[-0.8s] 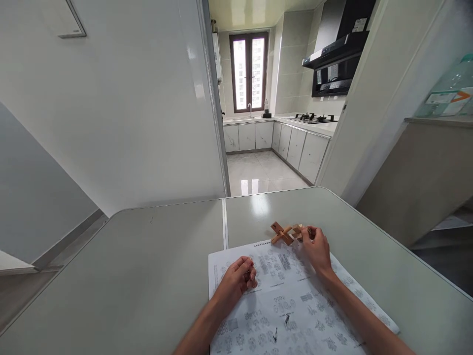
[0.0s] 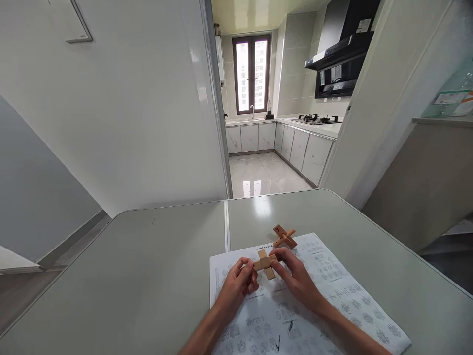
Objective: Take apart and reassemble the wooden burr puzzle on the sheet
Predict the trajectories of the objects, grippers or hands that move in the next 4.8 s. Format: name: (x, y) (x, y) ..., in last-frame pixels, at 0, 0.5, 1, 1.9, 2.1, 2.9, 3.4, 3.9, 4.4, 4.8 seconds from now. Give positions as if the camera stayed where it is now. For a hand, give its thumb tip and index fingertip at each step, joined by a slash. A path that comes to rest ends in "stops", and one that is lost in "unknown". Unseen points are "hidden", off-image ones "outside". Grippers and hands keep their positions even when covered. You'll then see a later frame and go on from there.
light wooden burr puzzle: (265, 264) (261, 267) (260, 264) (256, 268) (257, 269) (264, 278) (257, 266) (257, 268) (256, 272) (260, 275)
left hand: (252, 261)/(251, 271) (253, 262)/(255, 270) (253, 263)/(257, 263) (259, 286)/(263, 260) (262, 286)/(263, 261) (270, 302)/(271, 270) (261, 279)/(265, 261) (266, 280)/(259, 264) (258, 274)/(263, 276) (259, 278)/(266, 279)
right hand: (274, 260)/(271, 260) (269, 266)/(268, 258) (265, 273)/(260, 280) (267, 275)/(267, 288) (267, 275)/(266, 289) (273, 289)/(268, 301) (266, 276)/(260, 278) (268, 271)/(265, 269) (269, 279)/(262, 273) (262, 291)/(262, 263)

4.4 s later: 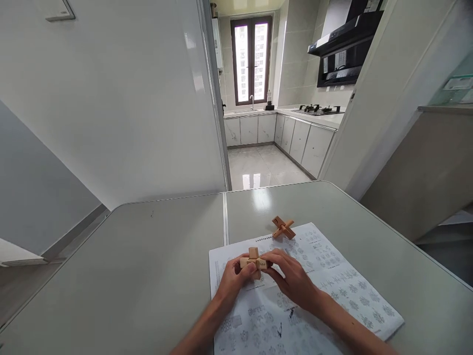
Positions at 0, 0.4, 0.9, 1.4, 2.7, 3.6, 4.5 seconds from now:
light wooden burr puzzle: (253, 262) (257, 265) (245, 251) (252, 256) (258, 263) (258, 268) (250, 262)
left hand: (255, 264)/(260, 266) (256, 268)/(263, 269) (239, 250)/(249, 249) (258, 268)/(248, 243) (254, 272)/(249, 250) (266, 290)/(262, 254) (258, 274)/(255, 251)
right hand: (266, 269)/(260, 263) (260, 281)/(260, 254) (264, 270)/(265, 244) (260, 278)/(258, 255) (272, 248)/(271, 261) (263, 251)/(262, 257) (264, 251)/(261, 249)

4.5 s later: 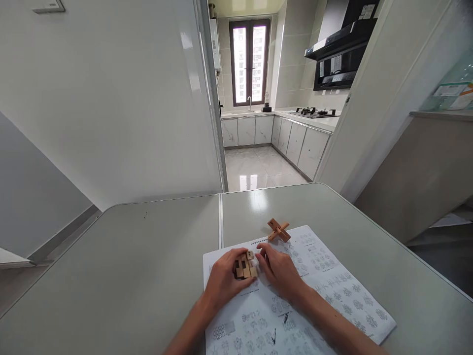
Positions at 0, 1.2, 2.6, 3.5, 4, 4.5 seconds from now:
light wooden burr puzzle: (245, 266) (221, 253) (218, 255) stops
brown notched wooden slat: (279, 231) (279, 231) (278, 230) (266, 235) (259, 246) (251, 272)
left hand: (252, 278)/(250, 254) (227, 257)/(221, 239) (248, 271)/(255, 262) (248, 271)/(256, 268) (248, 265)/(239, 249) (254, 308)/(254, 247)
right hand: (259, 254)/(256, 252) (262, 253)/(260, 254) (280, 229)/(270, 243) (267, 243)/(258, 257) (260, 259)/(258, 274) (256, 283)/(259, 296)

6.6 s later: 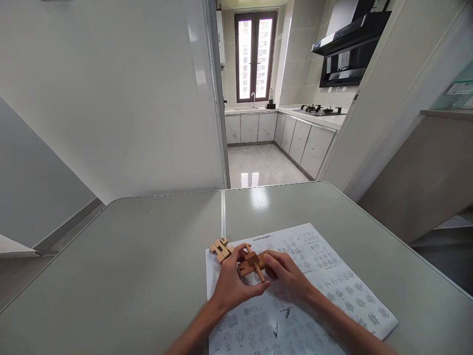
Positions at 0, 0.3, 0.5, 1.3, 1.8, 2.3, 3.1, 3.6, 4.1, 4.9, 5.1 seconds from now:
brown notched wooden slat: (253, 264) (253, 266) (253, 267) (248, 257) (247, 260) (261, 259) (256, 273) stops
brown slotted wooden slat: hidden hidden hidden hidden hidden (250, 262) (237, 250) (244, 252) (250, 260) (253, 271) (253, 267)
brown notched wooden slat: hidden hidden hidden hidden hidden hidden (239, 244) (248, 248) (252, 252) (257, 263) (256, 258)
left hand: (267, 284)/(252, 248) (269, 287)/(254, 247) (270, 286)/(253, 245) (260, 269)/(248, 241) (257, 267)/(244, 241) (243, 248)/(248, 252) (229, 240)/(233, 242) (236, 244)/(239, 244) (246, 250)/(245, 248) (250, 257)/(245, 260) (246, 252)/(245, 256)
right hand: (266, 255)/(270, 272) (263, 254)/(268, 273) (264, 255)/(269, 277) (258, 265)/(255, 271) (261, 266)/(255, 271) (271, 257)/(268, 267) (262, 253)/(263, 267) (259, 255)/(260, 265) (265, 257)/(261, 258) (265, 257)/(263, 259) (268, 251)/(264, 257)

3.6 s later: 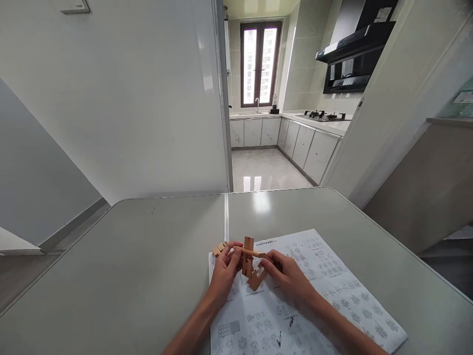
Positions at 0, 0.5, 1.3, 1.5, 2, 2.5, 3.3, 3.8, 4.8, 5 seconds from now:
brown slotted wooden slat: (248, 256) (254, 264) (257, 275) (257, 271) (268, 269) (266, 265) (265, 265) (266, 265) (266, 271) (265, 270)
brown notched wooden slat: (251, 252) (255, 257) (261, 268) (260, 263) (261, 264) (263, 259) (261, 258) (261, 258) (256, 262) (254, 261)
left hand: (240, 248)/(243, 248) (250, 254)/(248, 252) (254, 261)/(249, 264) (250, 256)/(249, 260) (260, 268)/(257, 265) (257, 270)/(254, 273) (257, 268)/(254, 274) (256, 268)/(253, 274) (262, 264)/(262, 262) (258, 261)/(259, 258)
right hand: (263, 259)/(263, 269) (268, 262)/(265, 263) (268, 262)/(266, 264) (271, 256)/(268, 262) (275, 254)/(266, 259) (265, 265)/(262, 251) (264, 265)/(259, 250) (265, 265)/(260, 249) (262, 274)/(261, 279) (262, 276)/(261, 278)

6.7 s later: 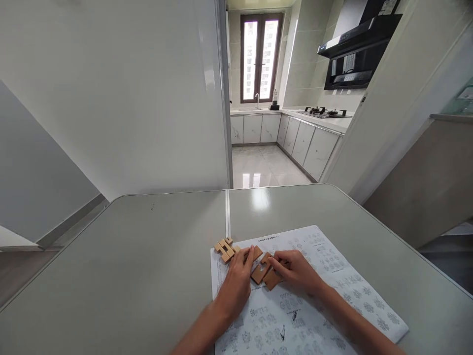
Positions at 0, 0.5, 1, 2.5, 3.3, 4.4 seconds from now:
brown notched wooden slat: (261, 270) (261, 270) (261, 270) (263, 272) (262, 271) (253, 257)
brown slotted wooden slat: (273, 277) (272, 280) (272, 281) (273, 280) (269, 280) (258, 260)
brown notched wooden slat: (256, 253) (258, 257) (258, 257) (258, 257) (258, 255) (246, 248)
left hand: (242, 272)/(257, 246) (252, 266)/(261, 250) (253, 266)/(261, 251) (256, 266)/(261, 255) (256, 267)/(261, 253) (257, 269)/(257, 249)
right hand: (269, 258)/(285, 271) (269, 262)/(277, 273) (270, 260)/(275, 263) (271, 257)/(274, 260) (268, 257)/(272, 259) (268, 257)/(264, 257)

